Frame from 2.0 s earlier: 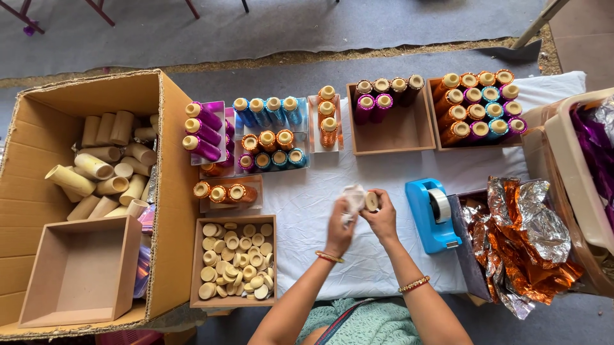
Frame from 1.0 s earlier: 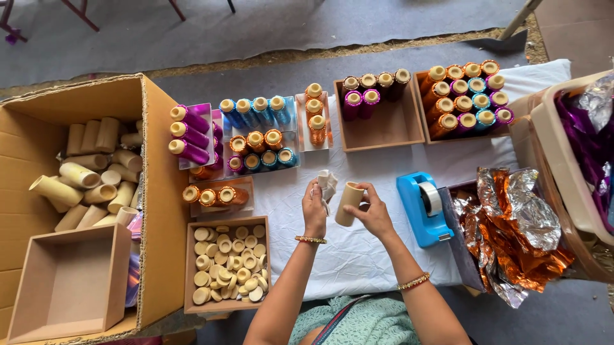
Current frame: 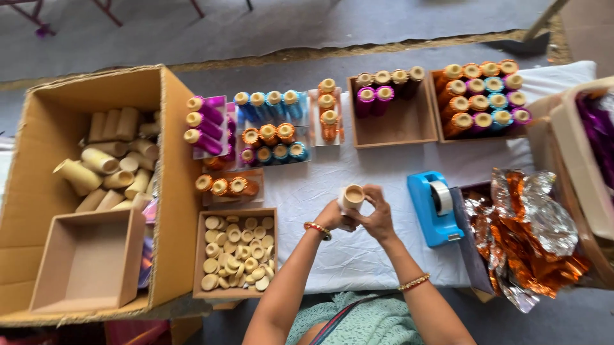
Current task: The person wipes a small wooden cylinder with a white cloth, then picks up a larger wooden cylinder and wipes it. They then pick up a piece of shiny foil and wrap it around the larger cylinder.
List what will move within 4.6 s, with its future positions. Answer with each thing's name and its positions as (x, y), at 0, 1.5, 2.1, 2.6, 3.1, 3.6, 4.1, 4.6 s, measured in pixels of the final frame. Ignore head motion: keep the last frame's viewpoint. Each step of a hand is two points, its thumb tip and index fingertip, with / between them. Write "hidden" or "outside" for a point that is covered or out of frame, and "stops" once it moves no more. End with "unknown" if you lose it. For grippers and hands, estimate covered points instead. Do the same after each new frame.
hollow wooden cylinder: (351, 198) (350, 209) (339, 213) (360, 201) (345, 199) (356, 177) stops
small white cloth: (343, 211) (329, 192) (323, 190) (358, 210) (344, 215) (325, 216) stops
left hand: (355, 222)/(353, 207) (332, 190)/(330, 185) (327, 187)/(331, 184) (350, 215)/(354, 193) (354, 216)/(353, 203) (328, 217)/(323, 212) (328, 225)/(322, 208) (324, 230)/(311, 211)
right hand: (345, 211)/(358, 192) (347, 213)/(352, 203) (333, 221)/(338, 203) (357, 207)/(358, 197) (338, 212)/(348, 196) (344, 184)/(355, 164) (361, 221)/(364, 205) (331, 219)/(339, 214)

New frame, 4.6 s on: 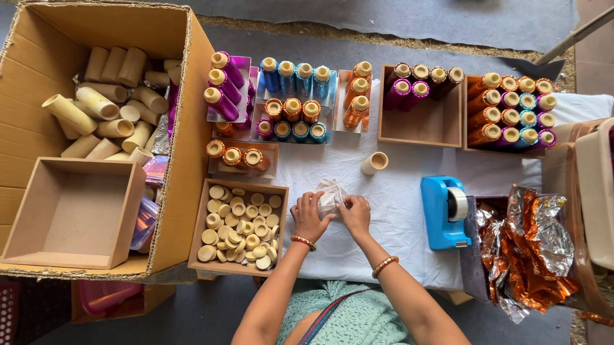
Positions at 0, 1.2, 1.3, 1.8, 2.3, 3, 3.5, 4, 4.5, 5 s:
small white cloth: (331, 196) (353, 191) (356, 183) (349, 200) (356, 200) (349, 199) (348, 196) (344, 206) (365, 223) (386, 219)
small round wooden cap: hidden hidden hidden hidden hidden hidden hidden hidden (265, 198) (351, 204)
left hand: (330, 214)/(322, 193) (340, 189)/(343, 187) (344, 192)/(346, 191) (338, 214)/(341, 212) (344, 197)/(346, 186) (343, 205)/(333, 181) (277, 208)/(280, 205) (266, 209)/(271, 198) (273, 201)/(271, 192) (346, 208)/(344, 197)
right hand: (336, 205)/(345, 202) (361, 197)/(366, 194) (365, 200)/(370, 199) (362, 223)/(364, 219) (368, 202)/(373, 192) (351, 225)/(355, 203) (355, 205)/(372, 185) (352, 216)/(357, 201) (367, 222)/(370, 214) (387, 218)/(389, 209)

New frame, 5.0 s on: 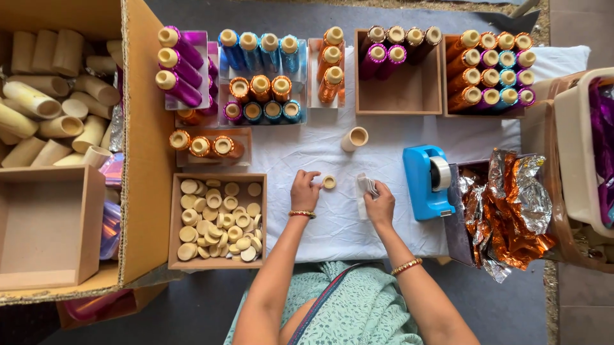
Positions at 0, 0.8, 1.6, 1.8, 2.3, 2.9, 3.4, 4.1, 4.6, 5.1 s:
small white cloth: (366, 192) (328, 186) (328, 180) (327, 182) (325, 177) (333, 182) (332, 175) (334, 173) stops
small round wooden cap: (329, 181) (322, 184) hidden hidden hidden (323, 184) (323, 181) hidden hidden (327, 166)
left hand: (325, 186)/(321, 175) (323, 189)/(324, 178) (324, 188)/(323, 175) (321, 186)/(323, 176) (325, 186)/(321, 176) (331, 186)/(330, 181) (329, 176)/(329, 173) (328, 173)/(327, 167) (329, 173)/(328, 167) (331, 169)/(328, 165)
right hand: (366, 191)/(368, 182) (337, 189)/(330, 183) (335, 184)/(330, 176) (334, 188)/(325, 184) (329, 189)/(327, 177) (339, 183)/(338, 176) (339, 178)/(338, 171) stops

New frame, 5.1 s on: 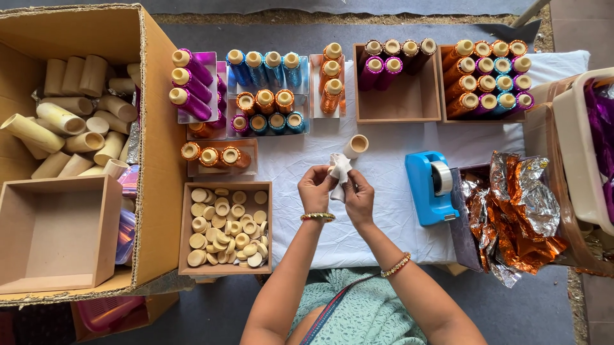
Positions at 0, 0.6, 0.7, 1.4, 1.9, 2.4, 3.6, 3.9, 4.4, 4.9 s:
small white cloth: (340, 173) (339, 174) (341, 173) (344, 178) (332, 185) (318, 193) (318, 198) (323, 196) (351, 198) (334, 180)
small round wooden cap: (332, 172) (333, 176) (333, 177) (333, 182) (323, 198) (313, 199) (316, 204) (318, 202) (324, 196) (329, 189)
left hand: (336, 174)/(333, 170) (329, 177)/(331, 168) (330, 177)/(333, 170) (333, 183)/(335, 176) (321, 206)/(316, 186) (320, 206)/(317, 192) (324, 210)/(319, 193) (325, 210)/(319, 193) (328, 203)/(324, 189) (337, 187)/(334, 184)
right hand: (343, 178)/(341, 173) (345, 180)/(343, 173) (346, 181)/(343, 174) (352, 188)/(349, 181) (340, 194)/(337, 191) (322, 203)/(316, 199) (324, 206)/(318, 202) (327, 203)/(322, 198) (354, 200)/(350, 193) (341, 187)/(337, 175)

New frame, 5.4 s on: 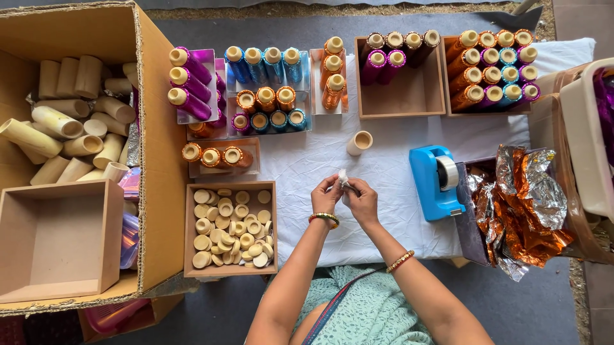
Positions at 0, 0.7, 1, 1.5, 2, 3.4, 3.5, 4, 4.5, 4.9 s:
small white cloth: (343, 183) (348, 196) (342, 188) (338, 191) (348, 195) (335, 182) (335, 180) (336, 184) (334, 174) (364, 170)
right hand: (345, 186)/(344, 180) (345, 188)/(341, 186) (344, 190)/(341, 184) (344, 199)/(343, 193) (345, 192)/(343, 184) (340, 189)/(336, 176) (339, 188)/(335, 176) (342, 185)/(339, 171) (339, 180)/(333, 165) (367, 171)/(364, 163)

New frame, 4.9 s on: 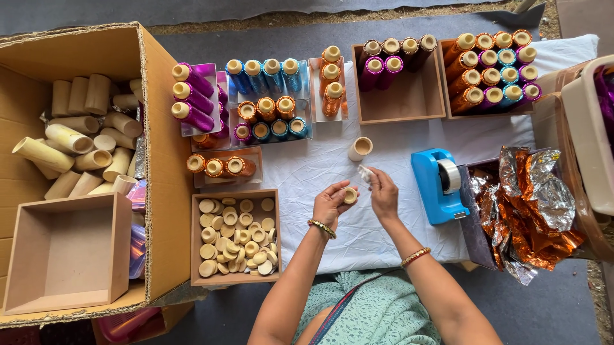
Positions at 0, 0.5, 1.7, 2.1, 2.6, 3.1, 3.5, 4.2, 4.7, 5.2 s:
hollow wooden cylinder: (361, 149) (361, 149) (361, 149) (343, 151) (332, 159) stops
small white cloth: (366, 174) (365, 180) (371, 175) (389, 186) stops
small round wooden cap: (350, 196) (342, 200) (326, 184) stops
left hand: (344, 190)/(347, 182) (338, 194)/(335, 190) (318, 192)/(320, 185) (318, 191)/(319, 184) (317, 189)/(318, 182) (310, 199)/(307, 189) (338, 234)/(325, 215) (443, 220)/(446, 211) (493, 222)/(498, 214) (488, 228)/(493, 220)
right hand: (369, 175)/(366, 168) (357, 203)/(357, 184) (363, 181)/(375, 156) (339, 160)/(341, 140) (342, 185)/(336, 158) (429, 232)/(425, 226) (504, 201)/(511, 188) (526, 203)/(524, 195) (603, 182)/outside outside

